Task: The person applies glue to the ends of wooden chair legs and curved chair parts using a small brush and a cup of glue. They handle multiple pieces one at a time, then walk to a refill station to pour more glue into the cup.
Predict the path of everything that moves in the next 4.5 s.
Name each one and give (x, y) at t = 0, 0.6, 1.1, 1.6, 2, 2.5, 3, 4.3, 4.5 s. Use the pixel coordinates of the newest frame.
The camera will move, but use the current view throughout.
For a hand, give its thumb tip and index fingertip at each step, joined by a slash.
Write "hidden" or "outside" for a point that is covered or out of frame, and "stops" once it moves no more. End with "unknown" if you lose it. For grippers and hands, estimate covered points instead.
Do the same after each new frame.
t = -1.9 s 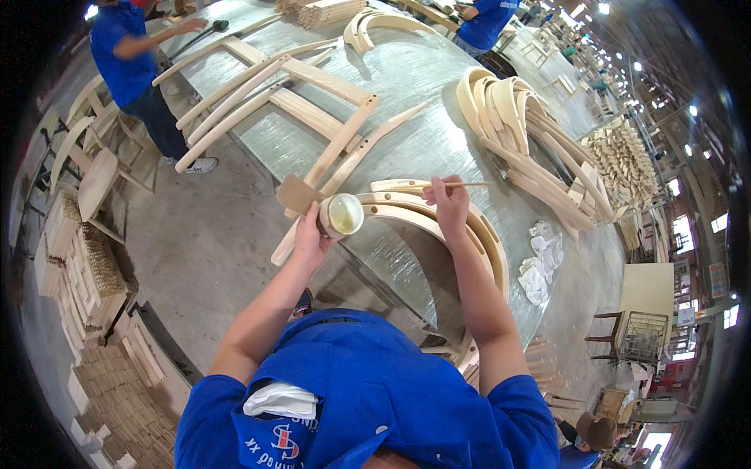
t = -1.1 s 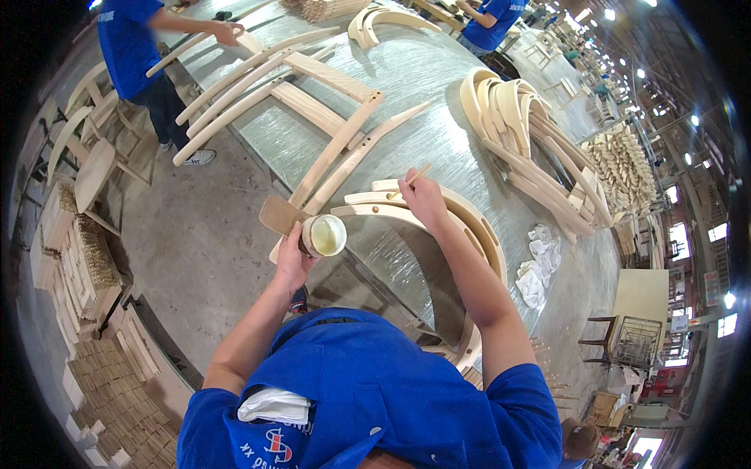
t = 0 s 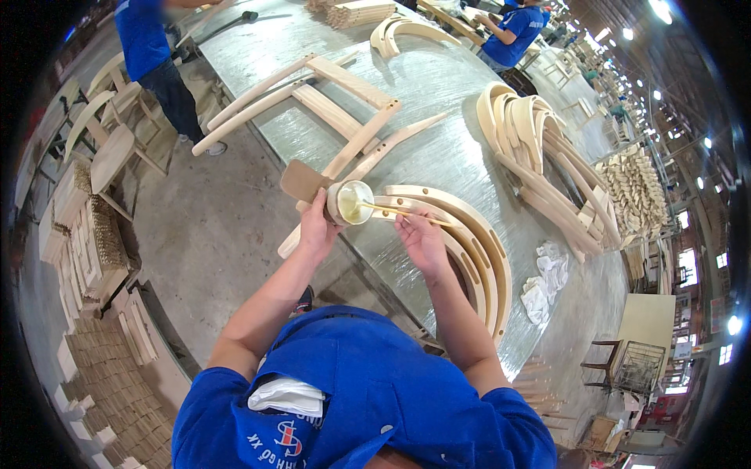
glue cup with wooden paddle handle: (345, 202) (327, 212) (314, 220) (319, 216) (321, 208) (319, 217) (376, 194) (471, 306) (445, 306)
thin wooden glue brush: (405, 215) (433, 201) (404, 196) (403, 196) (474, 184) (449, 175) (486, 196) (535, 363) (535, 340)
left hand: (323, 189)/(334, 187) (303, 203)/(312, 200) (291, 213)/(303, 209) (297, 207)/(308, 204) (300, 196)/(313, 195) (298, 204)/(312, 200) (360, 175)/(370, 175) (466, 287)/(474, 293) (439, 286)/(449, 291)
right hand: (416, 209)/(412, 210) (422, 197)/(427, 203) (395, 199)/(402, 199) (394, 197)/(401, 201) (464, 178)/(465, 187) (438, 173)/(445, 178) (465, 185)/(466, 195) (537, 354)/(531, 357) (531, 335)/(529, 341)

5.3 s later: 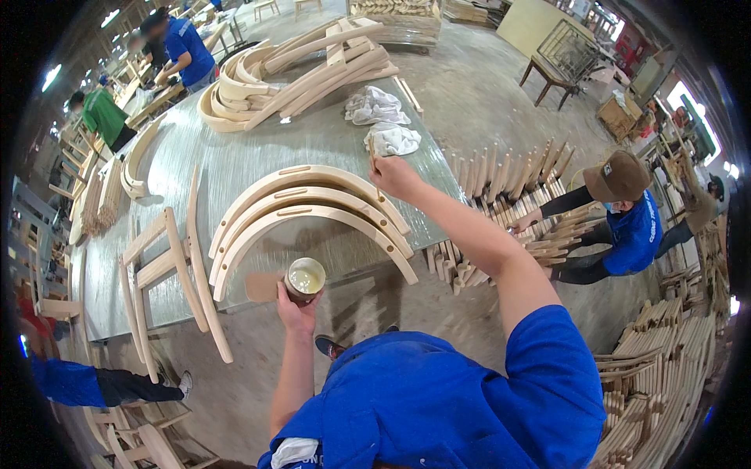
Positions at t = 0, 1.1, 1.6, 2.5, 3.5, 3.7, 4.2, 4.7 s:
glue cup with wooden paddle handle: (302, 280) (311, 238) (331, 222) (312, 261) (317, 257) (320, 256) (320, 238) (334, 235)
thin wooden glue brush: (373, 161) (372, 204) (380, 214) (379, 196) (377, 199) (379, 197) (384, 204) (385, 224)
left hand: (278, 282)/(292, 271) (281, 240)/(287, 227) (305, 222)/(314, 212) (288, 265)/(299, 253) (290, 262)/(300, 249) (295, 258)/(303, 247) (291, 242)/(293, 226) (306, 238)/(316, 225)
right hand: (372, 173)/(376, 171) (363, 199)/(369, 206) (378, 203)/(377, 210) (374, 204)/(379, 198) (373, 203)/(375, 194) (373, 201)/(379, 196) (371, 201)/(378, 206) (386, 210)/(388, 220)

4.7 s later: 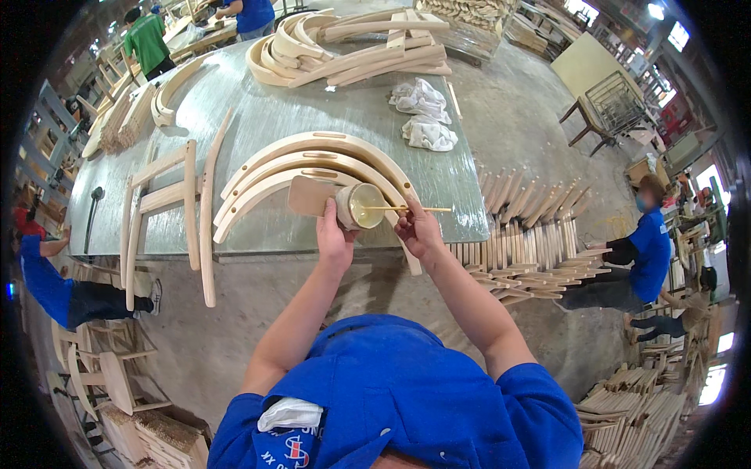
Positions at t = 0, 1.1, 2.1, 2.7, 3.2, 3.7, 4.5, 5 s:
glue cup with wooden paddle handle: (354, 205) (325, 237) (330, 236) (331, 234) (324, 213) (267, 147) (311, 137) (279, 136)
thin wooden glue brush: (406, 209) (417, 221) (421, 223) (415, 219) (399, 188) (343, 142) (351, 154) (363, 141)
left hand: (327, 200)/(340, 191) (300, 234)/(309, 227) (303, 231)/(312, 228) (306, 231)/(315, 226) (299, 208)/(307, 198) (239, 144)/(248, 126) (289, 127)/(304, 126) (260, 131)/(272, 129)
right hand: (411, 196)/(410, 205) (404, 222)/(417, 224) (408, 224)/(421, 226) (406, 221)/(417, 223) (384, 189)/(390, 190) (330, 135)/(333, 142) (357, 144)/(353, 152) (359, 131)/(363, 143)

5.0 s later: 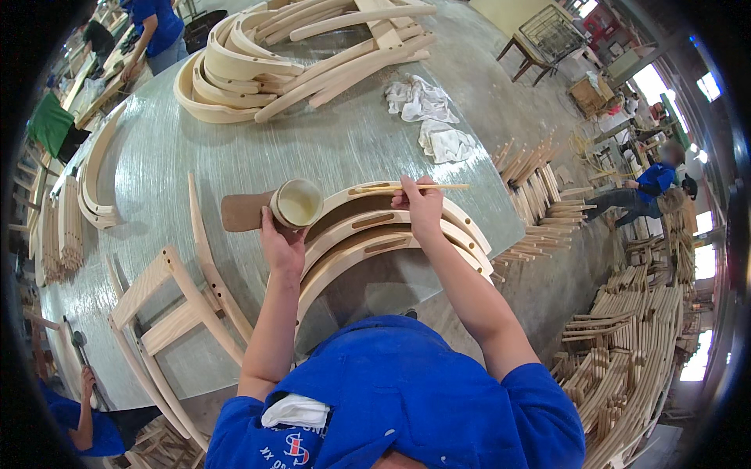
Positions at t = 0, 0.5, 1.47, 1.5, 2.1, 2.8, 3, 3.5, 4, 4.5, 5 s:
glue cup with wooden paddle handle: (292, 205) (292, 209) (295, 209) (295, 209) (290, 209) (297, 222) (296, 210) (280, 196) (292, 183) (333, 193) (292, 214)
thin wooden glue brush: (412, 188) (402, 185) (397, 193) (403, 192) (420, 188) (420, 184) (420, 181) (418, 193) (386, 189) (393, 199) (424, 222)
left hand: (265, 209)/(276, 197) (264, 212)/(275, 200) (266, 210)/(274, 195) (265, 209)/(273, 194) (261, 208)/(268, 193) (267, 221)/(272, 206) (267, 206)/(273, 193) (230, 210)/(226, 169) (251, 192)/(247, 160) (301, 188)/(309, 178) (262, 215)/(275, 204)
right hand: (404, 176)/(411, 188) (390, 178)/(397, 191) (385, 191)/(391, 193) (390, 190)/(397, 192) (401, 187)/(406, 188) (410, 184)/(419, 188) (401, 181)/(405, 183) (394, 192)/(394, 191) (393, 179)/(388, 189) (403, 192)/(401, 198) (423, 212)/(425, 223)

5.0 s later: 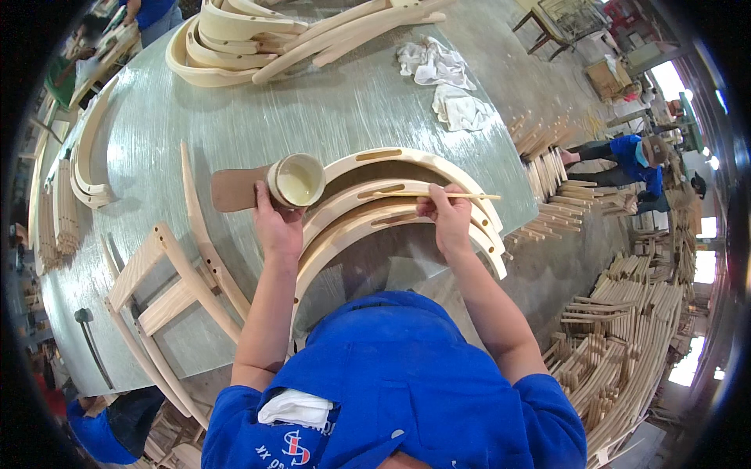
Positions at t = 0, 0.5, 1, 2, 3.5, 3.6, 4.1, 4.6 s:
glue cup with wooden paddle handle: (291, 183) (287, 187) (287, 189) (289, 185) (274, 222) (271, 232) (283, 312) (314, 330)
thin wooden glue brush: (437, 195) (418, 200) (415, 209) (443, 203) (394, 217) (399, 207) (406, 188) (432, 188)
left hand: (258, 185)/(273, 172) (252, 192)/(265, 177) (253, 191)/(262, 176) (254, 185)/(264, 168) (242, 232)/(255, 210) (241, 244)/(253, 221) (261, 339)/(261, 310) (292, 356)/(285, 333)
right hand: (436, 185)/(437, 196) (405, 192)/(407, 201) (402, 200)/(408, 206) (419, 196)/(424, 200) (383, 208)/(391, 211) (382, 209)/(390, 209) (399, 195)/(400, 188) (425, 196)/(422, 192)

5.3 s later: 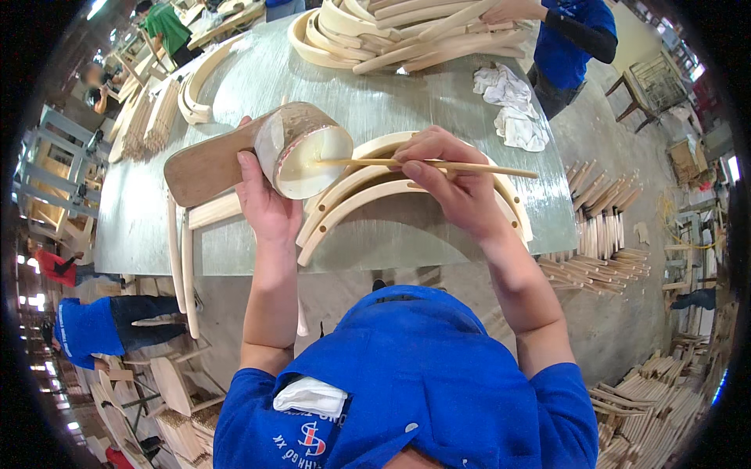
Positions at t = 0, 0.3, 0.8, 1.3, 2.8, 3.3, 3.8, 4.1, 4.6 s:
glue cup with wooden paddle handle: (291, 151) (287, 143) (279, 129) (289, 121) (395, 164) (343, 178) stops
thin wooden glue brush: (428, 164) (428, 141) (424, 149) (447, 164) (477, 183) (477, 200) (482, 202) (449, 203) (463, 210)
right hand: (408, 165)/(405, 161) (404, 144)/(397, 137) (406, 146)/(401, 138) (431, 162)/(427, 151) (483, 174)/(477, 183) (476, 190)/(473, 200) (471, 191)/(468, 198) (441, 194)/(441, 199) (448, 202)/(450, 204)

